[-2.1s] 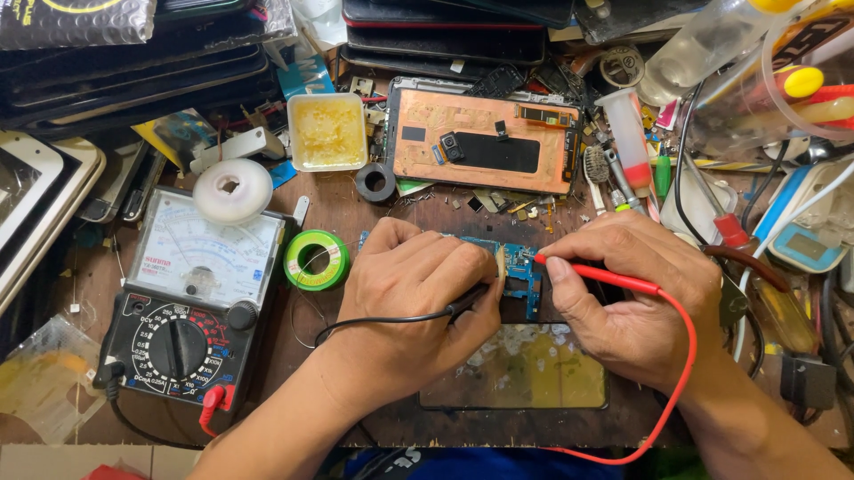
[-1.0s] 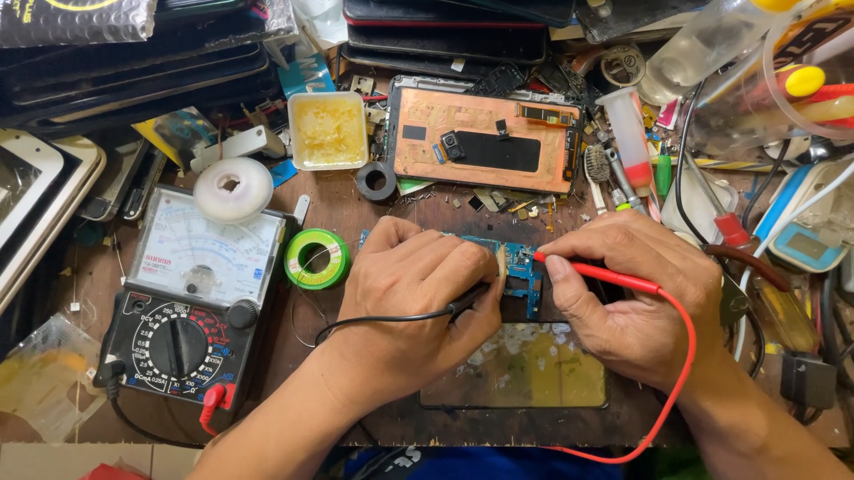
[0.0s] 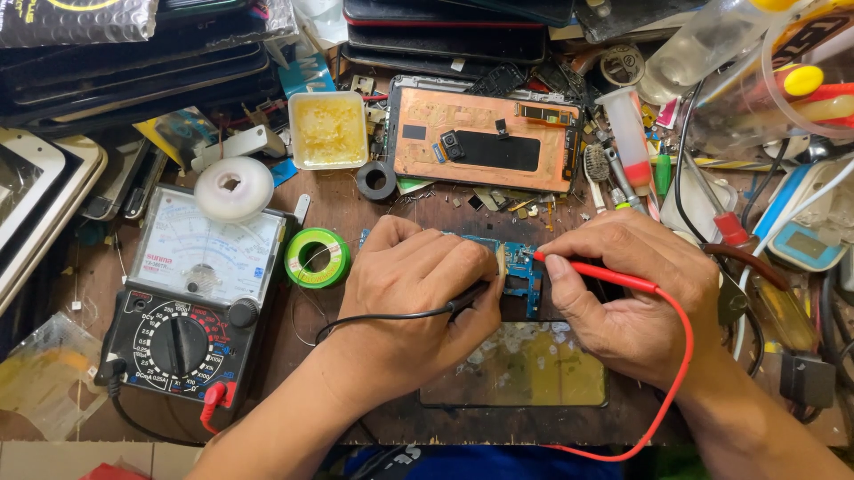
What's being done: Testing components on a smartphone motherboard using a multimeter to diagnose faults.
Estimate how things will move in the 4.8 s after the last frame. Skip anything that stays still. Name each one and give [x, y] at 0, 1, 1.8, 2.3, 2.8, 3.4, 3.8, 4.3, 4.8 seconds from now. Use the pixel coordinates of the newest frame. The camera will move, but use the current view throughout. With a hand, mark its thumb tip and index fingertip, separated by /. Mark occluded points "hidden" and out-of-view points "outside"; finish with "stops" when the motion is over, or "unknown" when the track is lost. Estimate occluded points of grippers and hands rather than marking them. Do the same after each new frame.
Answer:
red multimeter probe: [598, 273] [598, 272] [612, 280] [602, 280] [583, 266] [583, 263] [582, 261] [582, 258] [573, 256]
black multimeter probe: [468, 296] [468, 296] [397, 268] [397, 253] [432, 300] [448, 290] stops
left hand: [495, 263]/[477, 284] [495, 264]/[476, 282] [441, 240]/[435, 250] [441, 242]/[423, 253] [467, 301]/[458, 298] [477, 287]/[463, 287] [476, 287]/[467, 285] stops
right hand: [553, 250]/[544, 257] [555, 249]/[546, 258] [569, 255]/[561, 251] [557, 264]/[553, 243] [533, 262]/[521, 251] [533, 247]/[526, 249] stops

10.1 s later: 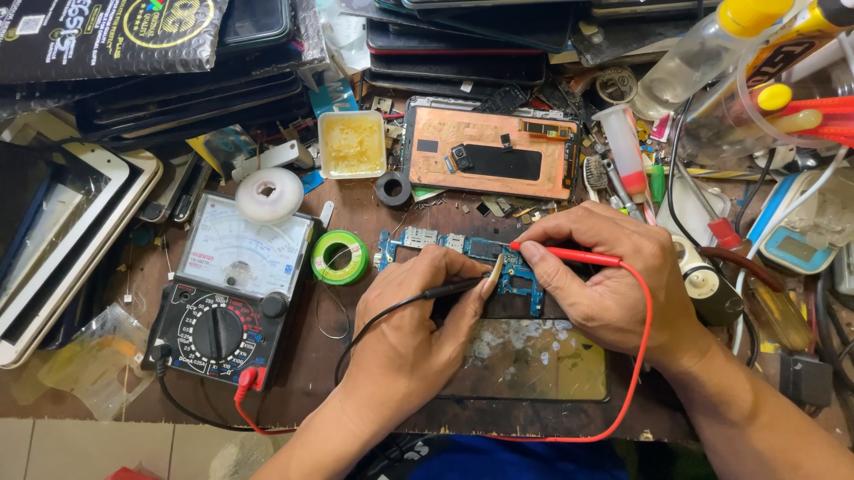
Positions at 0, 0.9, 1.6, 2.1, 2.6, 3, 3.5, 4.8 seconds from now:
red multimeter probe: [567, 253] [605, 281] [601, 259] [606, 269] [594, 280] [592, 280] [602, 283] [572, 309]
black multimeter probe: [454, 288] [444, 302] [442, 255] [464, 279] [464, 272] [466, 273] [452, 274] [456, 281]
left hand: [487, 284]/[477, 279] [484, 289]/[477, 288] [487, 240]/[476, 249] [493, 266]/[482, 274] [492, 270]/[480, 275] [492, 270]/[479, 274] [484, 269]/[471, 276] [476, 284]/[467, 284]
right hand: [527, 245]/[525, 246] [565, 255]/[556, 248] [557, 242]/[552, 235] [559, 249]/[555, 247] [549, 259]/[545, 259] [546, 258]/[544, 259] [552, 265]/[547, 264] [527, 305]/[517, 297]

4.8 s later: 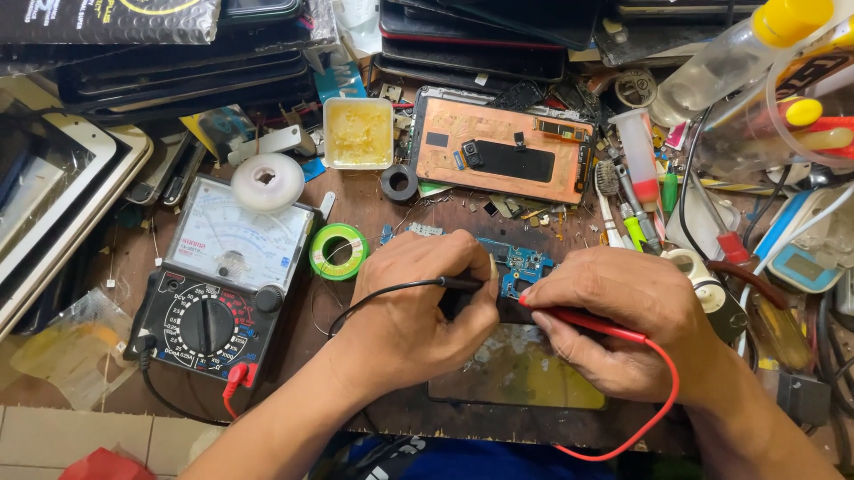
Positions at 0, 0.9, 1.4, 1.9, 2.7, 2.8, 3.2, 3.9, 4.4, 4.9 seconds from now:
red multimeter probe: [583, 320] [576, 318] [575, 318] [578, 319] [575, 317] [575, 317] [576, 319] [597, 295] stops
left hand: [484, 288]/[475, 289] [482, 291]/[474, 288] [482, 292]/[475, 287] [482, 294]/[475, 288] [482, 293]/[471, 285] [481, 293]/[471, 285] [480, 293]/[470, 287] [502, 273]/[483, 274] stops
right hand: [536, 313]/[526, 304] [531, 312]/[522, 303] [530, 312]/[523, 306] [532, 313]/[522, 305] [531, 314]/[524, 303] [532, 314]/[524, 303] [532, 315]/[524, 304] [549, 277]/[549, 274] stops

